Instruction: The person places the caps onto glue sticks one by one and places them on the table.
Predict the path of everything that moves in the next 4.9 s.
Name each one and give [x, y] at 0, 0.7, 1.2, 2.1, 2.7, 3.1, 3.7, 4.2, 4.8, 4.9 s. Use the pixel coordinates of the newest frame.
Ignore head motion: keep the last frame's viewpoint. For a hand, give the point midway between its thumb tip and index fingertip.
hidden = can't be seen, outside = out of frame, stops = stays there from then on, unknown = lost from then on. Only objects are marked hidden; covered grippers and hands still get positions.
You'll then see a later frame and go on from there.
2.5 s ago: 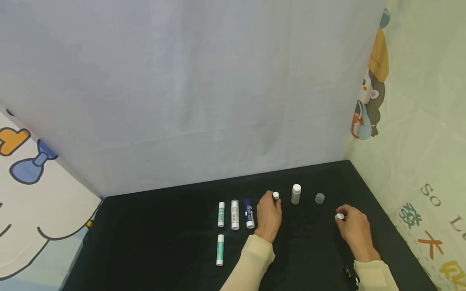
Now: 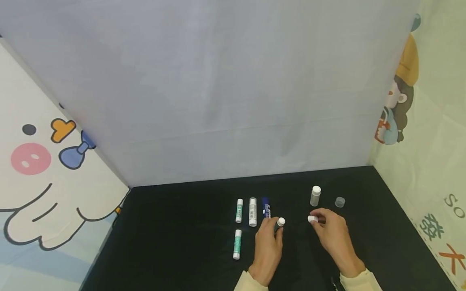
green and white glue stick: [280, 224] [271, 231] [265, 235] [264, 241] [263, 242] [263, 244] [263, 246] [262, 246] [258, 244] [258, 244]
small white cap: [312, 219] [290, 224] [276, 230] [268, 236] [268, 237] [267, 238] [266, 240] [265, 240] [260, 236] [259, 235]
left hand: [275, 219] [267, 225] [262, 229] [261, 233] [263, 237] [261, 242] [261, 243] [260, 243] [255, 241] [253, 241]
right hand: [304, 214] [283, 218] [268, 224] [262, 228] [262, 229] [260, 231] [260, 233] [259, 233] [253, 229] [252, 228]

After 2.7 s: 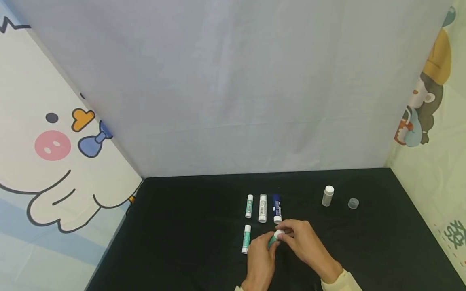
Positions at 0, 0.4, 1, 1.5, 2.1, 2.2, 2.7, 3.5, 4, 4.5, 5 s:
green and white glue stick: [273, 240] [273, 242] [273, 243] [272, 243] [268, 241] [267, 241] [266, 240] stops
small white cap: [278, 234] [277, 236] [276, 238] [275, 238] [270, 233] [269, 233] [266, 229] stops
left hand: [273, 235] [271, 240] [271, 241] [269, 240] [264, 238] [263, 238] [260, 236] [259, 236] [258, 236] [259, 230] [268, 225]
right hand: [272, 227] [270, 228] [270, 231] [269, 231] [263, 226] [262, 225] [260, 223] [258, 223] [258, 223] [262, 227] [277, 230]

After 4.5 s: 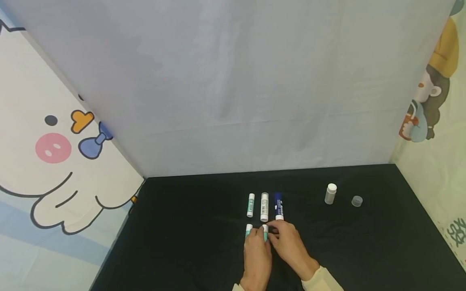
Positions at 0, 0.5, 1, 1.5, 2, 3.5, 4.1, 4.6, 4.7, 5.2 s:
left hand: [260, 228] [270, 224] [278, 220] [285, 215] [290, 213] [307, 202] [312, 199] [315, 195] [316, 195] [319, 192]
right hand: [263, 226] [279, 228] [299, 223] [317, 219] [334, 217] [356, 205] [357, 201] [357, 199] [356, 198] [351, 198]

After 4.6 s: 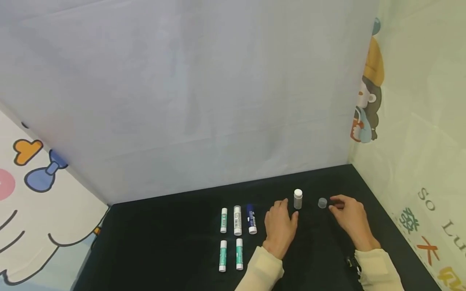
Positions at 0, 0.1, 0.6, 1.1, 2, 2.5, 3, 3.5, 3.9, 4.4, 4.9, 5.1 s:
white glue stick: [298, 199] [298, 199] [298, 199] [298, 199] [298, 201] [297, 207] [298, 214] [292, 222] [288, 228] [278, 235] [272, 239] [270, 240]
clear plastic cap: [322, 203] [322, 203] [323, 203] [323, 203] [322, 206] [321, 206] [316, 207] [309, 208] [304, 211] [295, 217] [282, 227] [280, 228]
left hand: [285, 201] [285, 201] [288, 198] [290, 195] [293, 198] [293, 205] [293, 212] [288, 218] [284, 225] [276, 230] [270, 233] [269, 235]
right hand: [322, 200] [322, 200] [317, 200] [315, 200] [314, 202] [313, 202] [307, 202] [300, 203] [296, 206] [287, 211] [277, 221] [274, 222]

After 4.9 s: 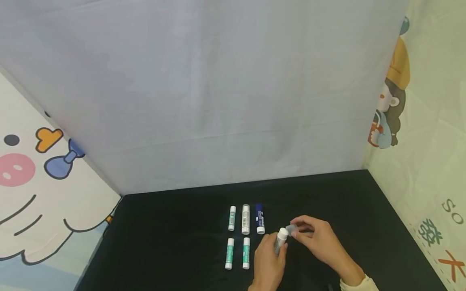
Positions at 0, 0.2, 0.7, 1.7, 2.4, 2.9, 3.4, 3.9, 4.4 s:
white glue stick: [280, 241] [278, 241] [276, 247] [271, 252] [268, 251] [265, 249] stops
clear plastic cap: [291, 230] [289, 230] [284, 236] [274, 239] [268, 237] [266, 237] [265, 236] stops
left hand: [278, 234] [277, 236] [274, 241] [271, 244] [268, 248] [263, 244] stops
right hand: [285, 223] [283, 224] [276, 229] [266, 230] [260, 230] [259, 229] [258, 229] [256, 232] [256, 233]

